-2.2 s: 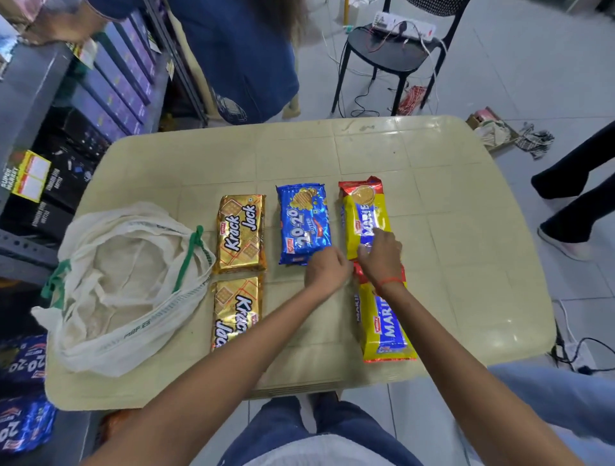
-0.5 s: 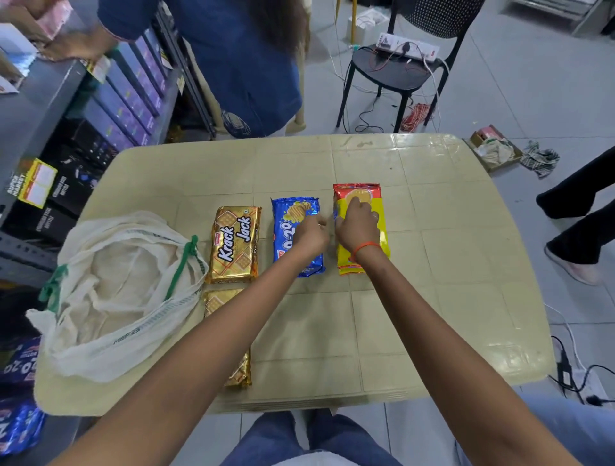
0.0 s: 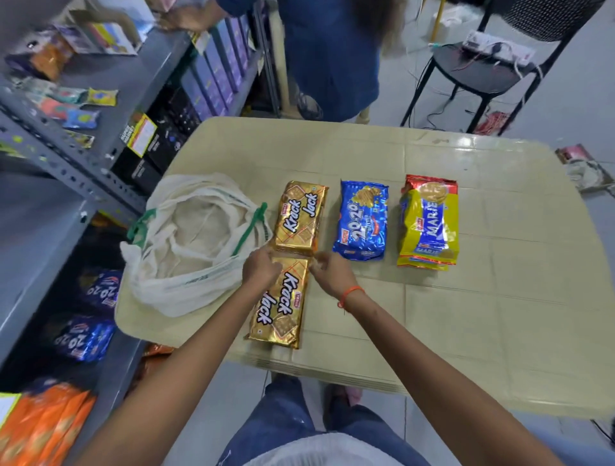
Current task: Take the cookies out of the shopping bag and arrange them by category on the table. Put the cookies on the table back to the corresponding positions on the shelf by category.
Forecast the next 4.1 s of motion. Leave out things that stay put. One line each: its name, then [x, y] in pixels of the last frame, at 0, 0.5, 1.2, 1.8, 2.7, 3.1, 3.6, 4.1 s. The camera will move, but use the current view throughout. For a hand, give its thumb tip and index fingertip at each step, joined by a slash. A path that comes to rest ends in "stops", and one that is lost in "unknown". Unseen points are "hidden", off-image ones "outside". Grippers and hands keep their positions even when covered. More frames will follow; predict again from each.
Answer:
gold Krackjack biscuit pack: [280, 300] [274, 280] [295, 208] [295, 207] [146, 234] outside outside outside
gold Krackjack biscuit pack: [301, 216] [301, 216] [301, 216] [259, 231] [172, 262] outside outside outside
left hand: [278, 264]/[274, 258] [271, 265]/[268, 264] [292, 202]/[289, 204] [313, 182]/[296, 191] [94, 236]/[114, 251] outside outside outside
right hand: [309, 265]/[315, 261] [286, 273]/[292, 275] [309, 213]/[318, 211] [303, 228]/[297, 234] [180, 203]/[188, 221] outside outside outside

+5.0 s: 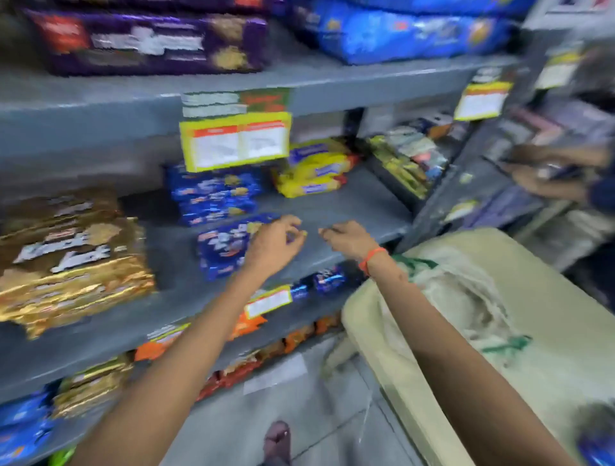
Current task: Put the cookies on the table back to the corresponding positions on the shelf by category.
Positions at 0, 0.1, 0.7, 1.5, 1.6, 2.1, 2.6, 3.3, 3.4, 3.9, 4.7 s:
stack of blue 20-20 cookie packs: [598, 437] [598, 437] [598, 437] outside outside [549, 356] [373, 255] [241, 220] [240, 220] [239, 217] [254, 214]
left hand: [297, 236]/[295, 227] [351, 247]/[348, 240] outside outside outside [547, 331]/[511, 336] [361, 239]/[340, 251] [223, 211]/[215, 230] [225, 211]/[221, 232] [225, 207]/[219, 226] [465, 265]/[459, 267]
right hand: [318, 233]/[327, 245] [378, 241]/[378, 249] outside outside outside [587, 363]/[583, 370] [400, 253]/[397, 260] [258, 198]/[270, 214] [259, 197]/[269, 211] [257, 194]/[265, 210] [491, 257]/[479, 272]

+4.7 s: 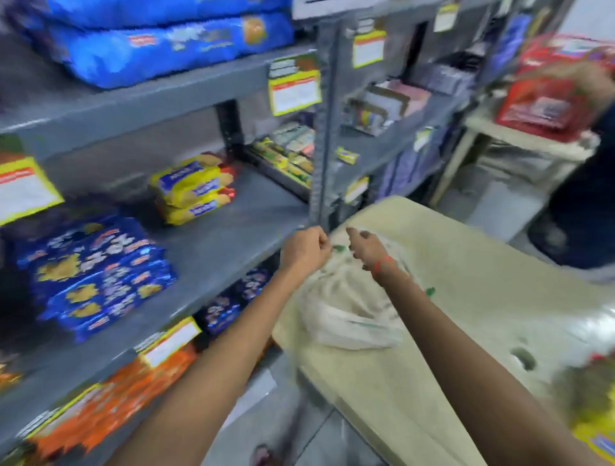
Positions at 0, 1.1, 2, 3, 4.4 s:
yellow Marie biscuit pack: [598, 413] [606, 408] [608, 417] [391, 257] [226, 203]
yellow Marie biscuit pack: hidden hidden hidden [401, 290] [253, 217]
left hand: [337, 245]/[335, 248] outside outside [375, 241]/[378, 265] [243, 204]/[208, 198]
right hand: [362, 230]/[358, 246] outside [614, 351]/outside [419, 218]/[412, 243] [283, 188]/[291, 199]

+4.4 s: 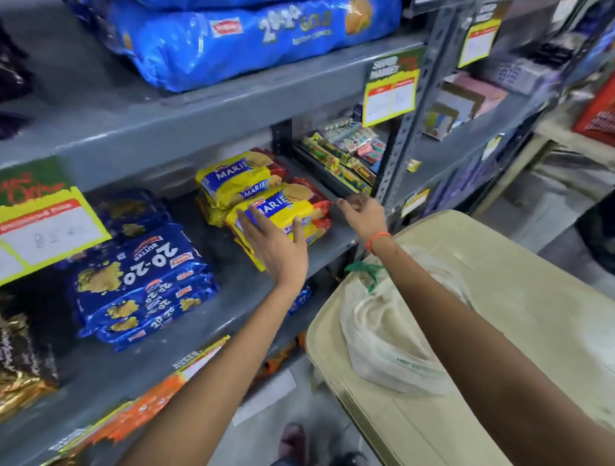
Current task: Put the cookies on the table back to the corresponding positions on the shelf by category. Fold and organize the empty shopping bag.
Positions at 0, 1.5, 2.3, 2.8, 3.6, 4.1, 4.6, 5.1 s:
yellow Marie biscuit pack: [274, 209] [260, 206] stops
white cloth bag with green handles: [404, 322] [417, 325] [423, 347] [462, 337] [506, 307] [592, 247] [465, 358] [482, 348]
left hand: [300, 220]/[261, 209] [426, 279]/[422, 276] [430, 302]/[425, 298] [412, 219]/[408, 224] [417, 183]/[419, 191] [436, 140]/[446, 135] [342, 303]/[335, 301] [423, 245]/[417, 250]
right hand: [344, 203]/[352, 215] [426, 372]/[419, 364] [454, 439]/[472, 443] [601, 440]/[606, 446] outside outside outside outside

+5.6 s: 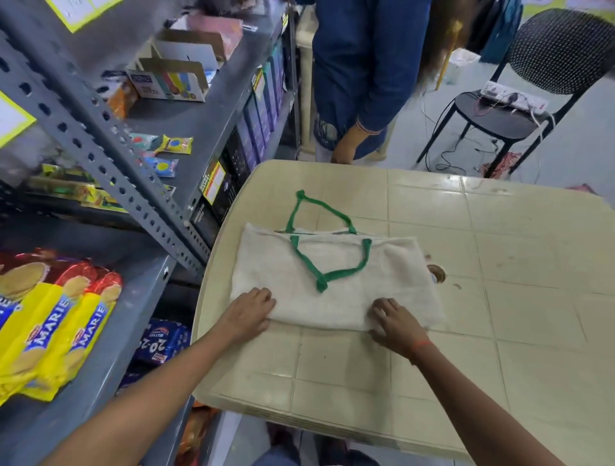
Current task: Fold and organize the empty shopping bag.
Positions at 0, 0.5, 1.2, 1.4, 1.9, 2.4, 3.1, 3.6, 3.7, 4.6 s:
white cloth bag with green handles: [334, 279] [324, 349] [327, 299] [330, 290] [326, 280] [327, 307] [324, 306] [324, 306] [331, 303] [329, 302]
left hand: [259, 330]/[262, 311] [234, 347]/[235, 347] [294, 331]/[290, 292] [249, 302]/[270, 275] [239, 304]/[258, 276] [259, 342]/[270, 305] [308, 350]/[301, 300] [309, 350]/[301, 299] [310, 350]/[303, 298] [305, 333]/[305, 312]
right hand: [381, 346]/[378, 325] [385, 344]/[395, 346] [339, 337]/[338, 298] [376, 310]/[364, 284] [405, 281]/[390, 257] [384, 328]/[375, 300] [420, 327]/[439, 331] [422, 333]/[427, 338] [442, 329]/[443, 331] [355, 332]/[363, 336]

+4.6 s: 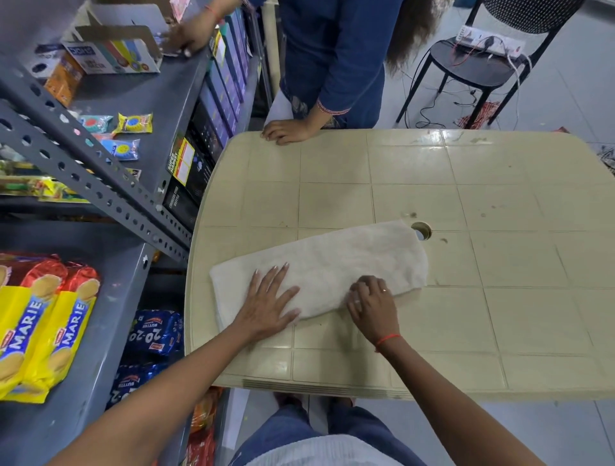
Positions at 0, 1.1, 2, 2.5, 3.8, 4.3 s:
white cloth bag with green handles: [319, 271] [318, 287] [298, 307] [298, 309] [294, 300] [240, 313]
left hand: [299, 304]/[296, 284] [333, 250]/[332, 245] [286, 354]/[285, 347] [282, 277]/[271, 272] [296, 329]/[284, 294] [262, 250]/[262, 234]
right hand: [348, 297]/[355, 300] [338, 255]/[336, 248] [312, 354]/[311, 336] [322, 283]/[327, 294] [298, 319]/[301, 290] [267, 239]/[283, 244]

